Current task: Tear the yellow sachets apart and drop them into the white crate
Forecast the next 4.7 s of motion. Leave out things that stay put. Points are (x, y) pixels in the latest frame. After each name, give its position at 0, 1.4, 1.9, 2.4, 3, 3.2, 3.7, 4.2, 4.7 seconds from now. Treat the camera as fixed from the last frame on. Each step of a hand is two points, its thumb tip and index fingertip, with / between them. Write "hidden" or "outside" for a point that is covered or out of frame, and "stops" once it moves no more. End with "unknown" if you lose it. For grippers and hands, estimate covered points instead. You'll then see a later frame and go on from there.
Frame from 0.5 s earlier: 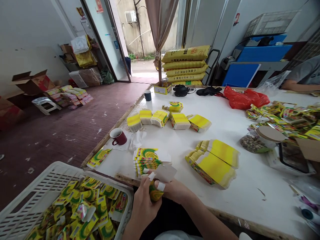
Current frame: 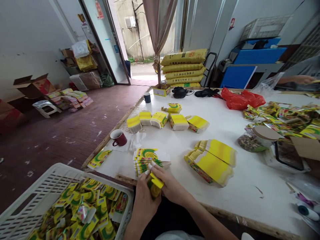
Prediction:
yellow and green carton: (155, 185) (144, 184) hidden hidden hidden hidden hidden hidden hidden
stack of flat yellow and green cartons: (149, 159) (149, 159) (145, 162) (153, 163) (159, 164) (163, 165) (162, 160) (161, 159) hidden
left hand: (158, 190)/(150, 173) (144, 189)/(136, 178) (133, 167)/(123, 163) unknown
right hand: (158, 183)/(147, 166) (152, 189)/(150, 163) (152, 166)/(146, 161) (161, 165)/(157, 157) (167, 169)/(161, 162) (170, 172)/(164, 166) (167, 163)/(165, 160) (165, 162)/(163, 157) (162, 163)/(162, 162)

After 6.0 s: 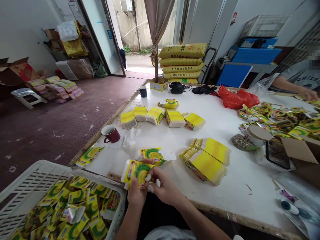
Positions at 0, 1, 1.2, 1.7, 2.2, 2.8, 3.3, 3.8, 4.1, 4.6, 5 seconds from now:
stack of flat yellow and green cartons: (154, 156) (154, 156) (154, 156) (154, 156) (154, 156) (154, 156) (154, 156) (148, 160) (149, 168) stops
yellow and green carton: (138, 173) (138, 174) (143, 173) (149, 181) (156, 183) (148, 178) (146, 179) hidden hidden hidden hidden
yellow and green carton: hidden hidden hidden hidden hidden hidden hidden hidden (148, 157) (147, 158) (139, 168)
left hand: (134, 173)/(143, 162) (129, 180)/(136, 169) (139, 170)/(138, 169) (156, 188)/(149, 166) (159, 187)/(154, 171) (152, 181)/(147, 168) (146, 187)/(141, 172) (115, 188)/(106, 179) (145, 157)/(138, 152) (145, 158)/(138, 153) (132, 170)/(137, 158)
right hand: (146, 187)/(151, 182) (145, 185)/(147, 176) (153, 173)/(154, 170) (155, 181)/(150, 173) (152, 178)/(148, 166) (160, 178)/(149, 164) (154, 184)/(149, 165) (155, 162)/(149, 162) (158, 161)/(153, 157) (158, 162)/(156, 156) (154, 174)/(156, 169)

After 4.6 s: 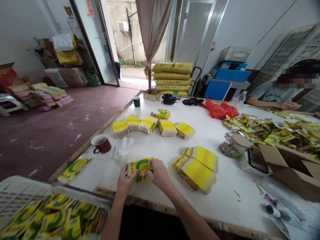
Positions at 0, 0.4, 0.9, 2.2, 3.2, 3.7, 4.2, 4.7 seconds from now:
stack of flat yellow and green cartons: (142, 175) (142, 175) (142, 175) (142, 175) (145, 167) (142, 169) (144, 172) (144, 172)
yellow and green carton: (141, 167) (132, 178) (125, 185) (145, 185) (101, 199) hidden hidden hidden
left hand: (137, 167)/(130, 162) (124, 179)/(130, 167) (111, 183)/(125, 178) (147, 193)/(145, 174) (105, 205)/(92, 198) (131, 170)/(118, 164) (135, 167)/(121, 164) (137, 167)/(123, 162)
right hand: (151, 171)/(149, 164) (147, 184)/(149, 178) (133, 202)/(140, 190) (143, 190)/(139, 171) (149, 173)/(149, 161) (152, 169)/(147, 167) (151, 169)/(151, 164) (154, 167)/(154, 163)

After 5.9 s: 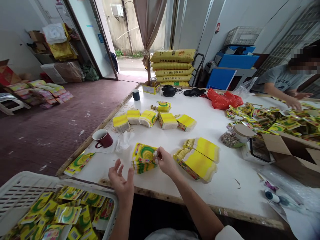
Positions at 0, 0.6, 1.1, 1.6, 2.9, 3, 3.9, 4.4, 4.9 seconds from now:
yellow and green carton: (145, 153) (136, 174) (129, 177) (132, 173) (141, 180) (139, 181) (116, 184) hidden hidden
yellow and green carton: hidden hidden hidden hidden hidden hidden hidden (144, 156) (134, 168)
left hand: (133, 166)/(120, 161) (138, 170)/(142, 158) (119, 177)/(133, 167) (123, 174)/(127, 167) (144, 183)/(137, 169) (142, 182)/(135, 171) (121, 187)/(111, 180) (89, 193)/(100, 188) (119, 176)/(130, 171)
right hand: (156, 159)/(157, 156) (147, 179)/(151, 172) (139, 188)/(146, 179) (142, 183)/(144, 176) (147, 181)/(135, 170) (147, 181)/(136, 171) (144, 175)/(144, 162) (152, 163)/(153, 157) (146, 177)/(147, 168)

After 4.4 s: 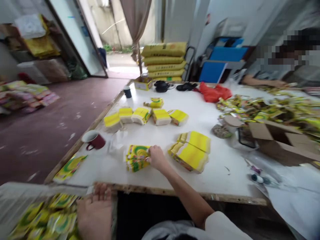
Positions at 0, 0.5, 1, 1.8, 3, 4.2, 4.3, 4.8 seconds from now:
yellow and green carton: (138, 153) (128, 164) (123, 175) (140, 184) (133, 180) hidden hidden hidden
left hand: (82, 194)/(94, 188) (112, 174)/(124, 168) (116, 182)/(118, 172) (143, 185)/(132, 172) (136, 187)/(130, 171) (131, 155)/(124, 152) (131, 155)/(123, 152) (118, 167)/(110, 160)
right hand: (146, 158)/(148, 152) (141, 172)/(142, 163) (136, 181)/(133, 176) (137, 174)/(132, 164) (146, 179)/(138, 181) (146, 158)/(144, 153) (146, 157)/(144, 153) (145, 161)/(145, 156)

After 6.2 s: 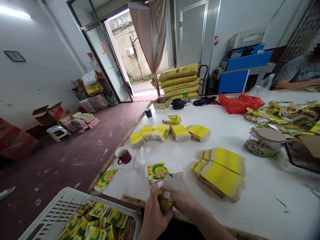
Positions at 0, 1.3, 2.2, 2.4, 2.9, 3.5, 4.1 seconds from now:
yellow and green carton: (165, 201) (103, 220) hidden hidden hidden hidden hidden
yellow and green carton: hidden (159, 169) (157, 172) (156, 171) (149, 189) (152, 187) (168, 197)
left hand: (167, 205)/(160, 185) (113, 217)/(119, 204) (153, 177)/(145, 172) (151, 183)/(137, 175) (148, 183)/(156, 181) (144, 188)/(147, 182) (172, 201)/(162, 183)
right hand: (161, 189)/(154, 182) (166, 182)/(162, 167) (170, 178)/(167, 173) (168, 180)/(167, 172) (160, 198)/(163, 189) (166, 183)/(165, 184) (165, 184)/(165, 169)

